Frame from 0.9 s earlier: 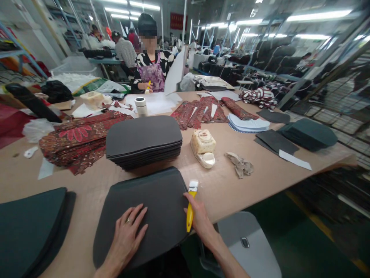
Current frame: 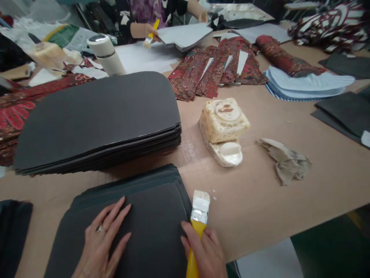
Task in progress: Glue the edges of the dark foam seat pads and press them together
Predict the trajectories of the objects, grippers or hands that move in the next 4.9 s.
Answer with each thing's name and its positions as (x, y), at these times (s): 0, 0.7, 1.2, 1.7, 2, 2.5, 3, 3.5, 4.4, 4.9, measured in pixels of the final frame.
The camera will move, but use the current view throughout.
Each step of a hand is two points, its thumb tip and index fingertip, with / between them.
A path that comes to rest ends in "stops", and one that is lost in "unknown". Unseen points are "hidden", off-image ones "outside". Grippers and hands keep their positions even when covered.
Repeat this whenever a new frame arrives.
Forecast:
yellow-handled glue brush: (197, 232) (199, 226) (201, 222) (201, 230) (198, 226) (198, 224) (195, 227) (168, 225) (190, 216) (196, 217)
dark foam seat pad: (124, 236) (134, 225) (133, 221) (128, 227) (129, 226) (130, 225) (124, 235) (105, 275) (115, 261) (121, 258)
left hand: (125, 231)/(130, 207) (126, 222)/(127, 194) (133, 213)/(135, 188) (152, 201)/(156, 190) (153, 201)/(156, 190) (153, 200)/(156, 189) (151, 200)/(157, 186) (146, 212)/(153, 198) (59, 243)/(58, 227) (68, 241)/(62, 226)

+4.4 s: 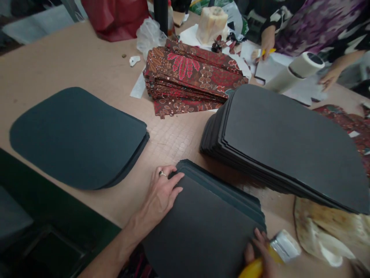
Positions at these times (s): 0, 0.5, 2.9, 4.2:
yellow-handled glue brush: (269, 256) (267, 259) (275, 261) (266, 260)
left hand: (178, 185)/(184, 175) (181, 187)/(187, 177) (161, 196)/(165, 200) (171, 197)/(183, 197)
right hand: (246, 246)/(248, 240) (247, 245)/(247, 240) (251, 251)/(252, 248) (246, 247)/(248, 240)

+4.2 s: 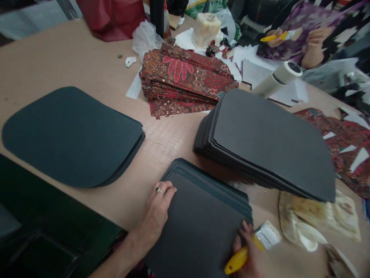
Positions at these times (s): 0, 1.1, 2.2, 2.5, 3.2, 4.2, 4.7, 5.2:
yellow-handled glue brush: (251, 249) (245, 236) (282, 253) outside outside outside outside outside
dark foam seat pad: (195, 228) (197, 231) (200, 232) (209, 236) (206, 228) (221, 243) (229, 235) (237, 233)
left hand: (165, 193)/(177, 193) (187, 205)/(192, 190) (191, 199)/(187, 174) (207, 203)/(209, 185) (251, 201)/(250, 191) (256, 210)/(253, 203) (256, 206)/(256, 205) (262, 207)/(262, 206)
right hand: (235, 238)/(237, 232) (234, 228)/(231, 219) (270, 240)/(269, 228) (267, 267)/(266, 253) outside outside outside (259, 272)/(264, 268)

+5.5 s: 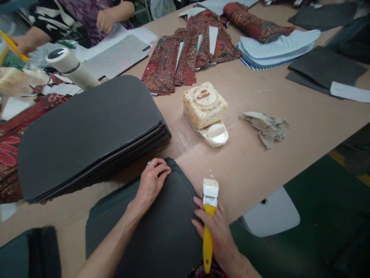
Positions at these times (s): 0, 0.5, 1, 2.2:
yellow-handled glue brush: (209, 222) (200, 197) (196, 195) (207, 210)
dark foam seat pad: (145, 230) (149, 231) (148, 234) (141, 248)
left hand: (168, 170)/(171, 172) (167, 173)/(167, 176) (173, 180)/(170, 159) (174, 238)/(173, 216)
right hand: (197, 220)/(194, 214) (182, 195)/(184, 185) (181, 192)/(183, 185) (194, 220)/(195, 205)

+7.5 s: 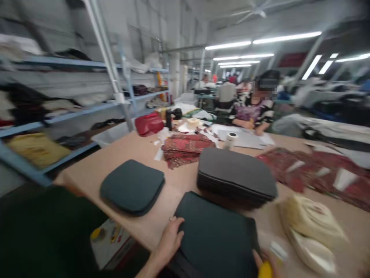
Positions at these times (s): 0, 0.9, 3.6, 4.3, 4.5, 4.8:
yellow-handled glue brush: (269, 264) outside (209, 153) (215, 135) (216, 135) (232, 134)
left hand: (183, 235)/(185, 223) (173, 232)/(178, 229) (233, 181)/(239, 175) stops
right hand: (254, 248)/(258, 246) (255, 259)/(264, 264) (202, 153)/(202, 157) (209, 135)/(212, 138) (210, 134)/(212, 137) (224, 133)/(226, 137)

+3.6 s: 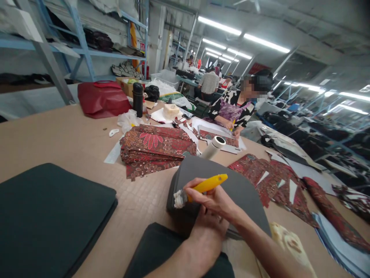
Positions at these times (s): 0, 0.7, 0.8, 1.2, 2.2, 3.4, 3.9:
yellow-handled glue brush: (199, 189) (206, 145) (208, 145) (227, 146) (281, 179) (334, 245) (201, 174)
left hand: (225, 227)/(231, 214) (228, 229)/(229, 215) (226, 224)/(229, 215) (224, 223)/(229, 213) (214, 212)/(235, 213) (221, 226)/(235, 220) (226, 232)/(234, 217)
right hand: (187, 190)/(185, 194) (198, 144)/(199, 148) (199, 142)/(199, 145) (217, 143)/(217, 148) (272, 172)/(267, 175) (312, 238)/(292, 221) (192, 175)/(192, 177)

